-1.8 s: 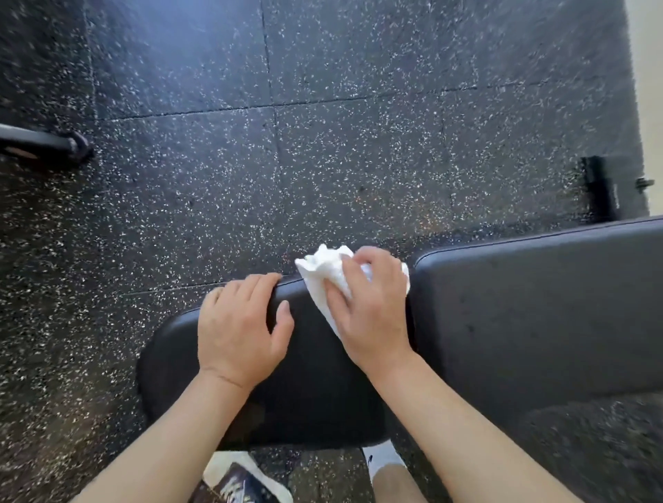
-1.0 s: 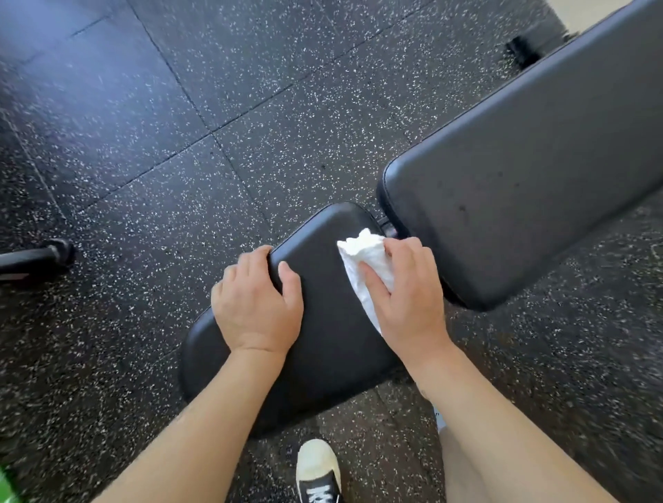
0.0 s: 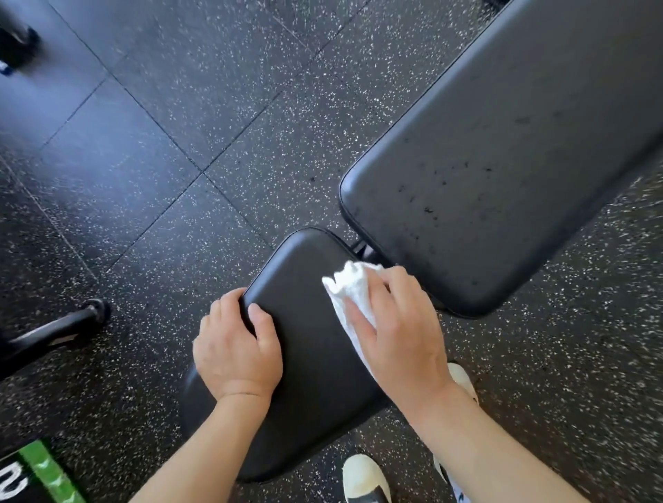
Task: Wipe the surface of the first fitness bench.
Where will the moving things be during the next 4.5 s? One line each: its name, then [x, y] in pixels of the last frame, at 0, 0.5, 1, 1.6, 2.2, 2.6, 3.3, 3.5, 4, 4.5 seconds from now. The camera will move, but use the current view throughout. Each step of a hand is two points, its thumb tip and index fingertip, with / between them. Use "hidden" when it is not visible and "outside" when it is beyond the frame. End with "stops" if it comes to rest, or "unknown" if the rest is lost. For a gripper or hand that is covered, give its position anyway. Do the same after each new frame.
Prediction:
white cleaning cloth: [354, 296] [315, 256] [361, 366] [422, 338] [392, 381] [324, 442] [362, 401] [318, 405] [372, 327] [346, 308]
left hand: [255, 308]/[247, 298] [253, 306]/[245, 296] [289, 327]/[287, 274] [297, 337]/[326, 294] [294, 337]/[325, 299] [292, 340]/[324, 300] [294, 339]/[324, 298] [294, 337]/[323, 295] stops
right hand: [350, 291]/[367, 276] [306, 246]/[330, 247] [356, 362]/[380, 343] [428, 334]/[428, 338] [393, 382]/[426, 375] [324, 442]/[368, 432] [355, 404]/[394, 389] [319, 417]/[331, 386] [379, 321]/[385, 312] [342, 301]/[347, 273]

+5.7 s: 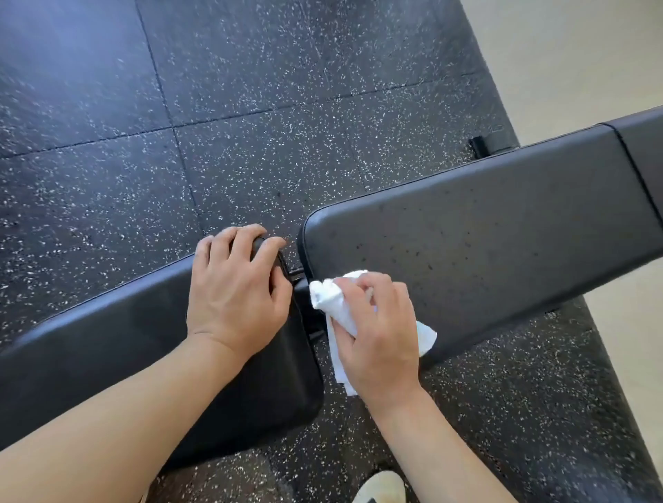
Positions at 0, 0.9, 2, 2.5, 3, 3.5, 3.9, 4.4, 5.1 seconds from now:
white cleaning cloth: [342, 311] [342, 226] [341, 256] [359, 195] [356, 314] [444, 310] [479, 308] [416, 195] [421, 195]
left hand: [272, 265]/[272, 244] [273, 269]/[272, 245] [274, 270]/[272, 244] [274, 269]/[271, 244] [276, 270]/[267, 233] [362, 286]/[336, 240] [353, 287]/[332, 241] stops
right hand: [337, 304]/[340, 281] [340, 209]/[347, 217] [343, 245]/[338, 231] [363, 185]/[370, 192] [360, 316]/[350, 288] [443, 306]/[442, 280] [480, 307]/[479, 282] [416, 172]/[422, 178] [420, 168]/[428, 178]

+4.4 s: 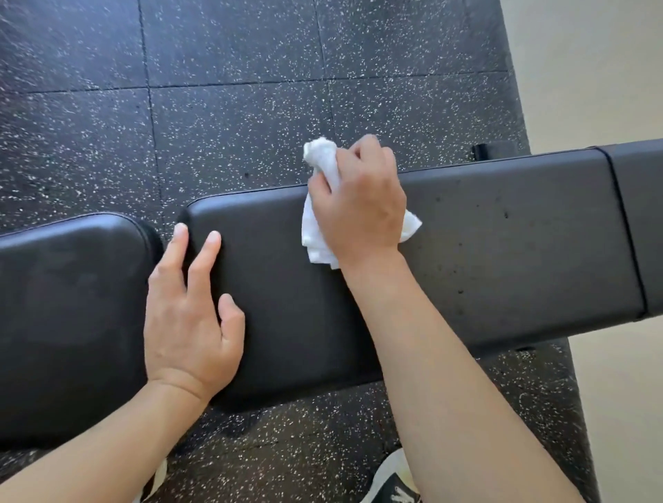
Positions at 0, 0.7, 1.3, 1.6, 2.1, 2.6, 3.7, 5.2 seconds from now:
white cleaning cloth: [326, 197] [332, 198] [362, 217] [233, 214] [277, 275] [372, 339] [408, 304] [469, 174]
left hand: [222, 294]/[205, 236] [225, 294]/[209, 236] [225, 294]/[209, 236] [225, 294]/[208, 237] [224, 295]/[209, 235] [277, 291]/[281, 231] [329, 259]/[321, 213] [328, 259]/[323, 215]
right hand: [326, 170]/[336, 179] [332, 167]/[343, 179] [362, 199]/[371, 207] [227, 196]/[241, 200] [274, 262]/[280, 242] [378, 331]/[377, 302] [413, 295]/[413, 273] [466, 147]/[466, 150]

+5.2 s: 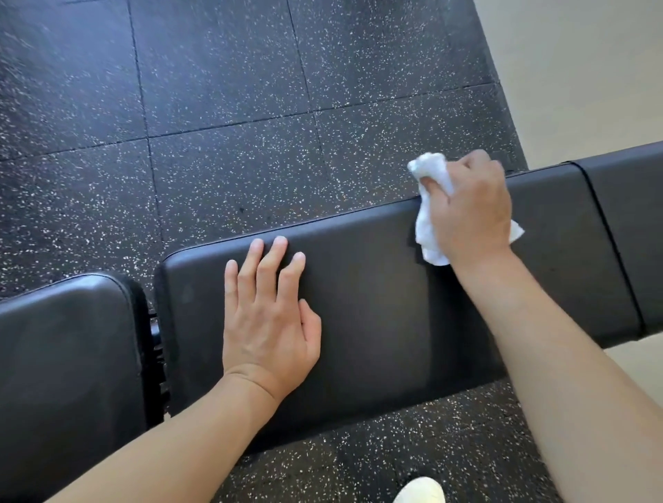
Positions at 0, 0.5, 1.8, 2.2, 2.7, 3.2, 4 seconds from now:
white cleaning cloth: [435, 203] [342, 220] [436, 354] [400, 278] [478, 314] [486, 338] [517, 318]
left hand: [298, 302]/[292, 258] [298, 303]/[290, 259] [296, 304]/[286, 261] [299, 308]/[293, 262] [311, 322]/[337, 279] [309, 317]/[323, 283] [310, 316]/[323, 282]
right hand: [428, 178]/[430, 180] [333, 204]/[337, 204] [441, 331]/[421, 317] [408, 258]/[400, 252] [493, 297]/[484, 301] [506, 333]/[497, 313] [529, 309]/[527, 309]

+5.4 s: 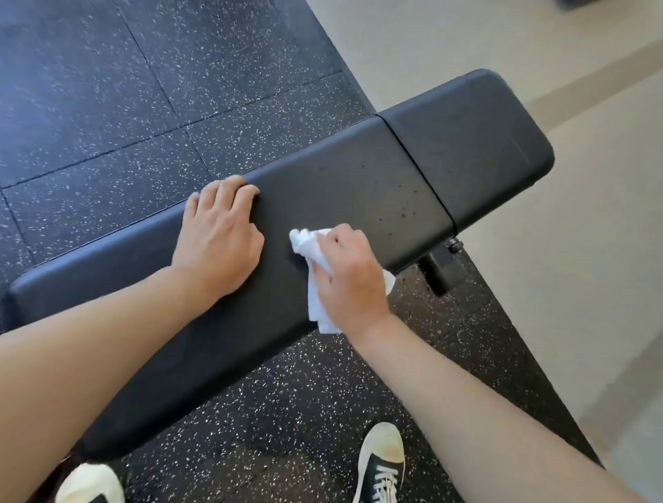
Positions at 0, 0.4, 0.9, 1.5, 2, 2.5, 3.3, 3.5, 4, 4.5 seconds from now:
white cleaning cloth: [319, 265] [395, 241] [289, 145] [351, 202] [334, 208] [289, 151] [406, 255] [416, 230] [403, 217] [381, 167]
left hand: [248, 227]/[247, 196] [260, 220]/[250, 189] [260, 220]/[248, 189] [260, 221]/[249, 190] [259, 219]/[248, 189] [260, 220]/[248, 189] [323, 201]/[324, 166] [333, 204]/[331, 172] stops
right hand: [326, 257]/[323, 254] [397, 231]/[392, 228] [290, 140]/[283, 139] [351, 189]/[352, 192] [335, 197]/[335, 194] [283, 137]/[289, 143] [405, 251]/[397, 236] [419, 221]/[412, 210] [404, 208]/[400, 199] [382, 154]/[382, 156]

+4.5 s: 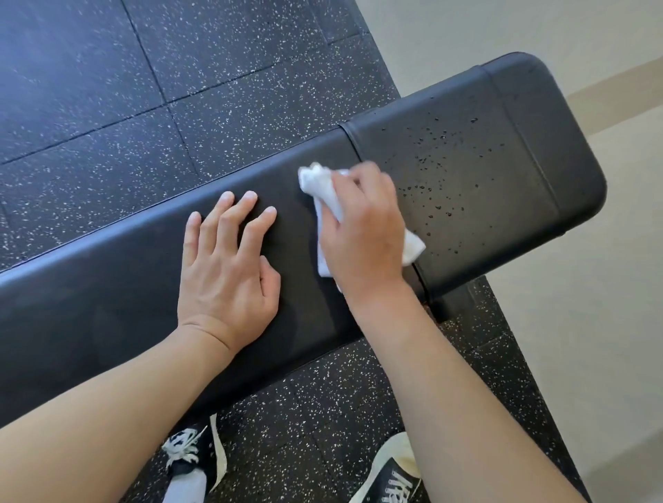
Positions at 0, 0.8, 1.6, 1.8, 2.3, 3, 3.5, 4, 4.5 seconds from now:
white cleaning cloth: [331, 209] [317, 180] [322, 243] [282, 133] [344, 279] [342, 298] [277, 166] [335, 239] [217, 219]
left hand: [260, 258]/[263, 210] [258, 259]/[263, 210] [259, 261]/[265, 211] [259, 261]/[265, 211] [260, 261]/[266, 211] [259, 261]/[265, 211] [263, 262]/[264, 214] [258, 259]/[261, 213] [173, 305]/[191, 253]
right hand: [333, 193]/[335, 194] [314, 161]/[316, 162] [318, 221]/[321, 221] [257, 107]/[288, 110] [328, 257]/[353, 267] [332, 279]/[349, 290] [257, 146]/[272, 144] [328, 216]/[347, 225] [202, 196]/[228, 205]

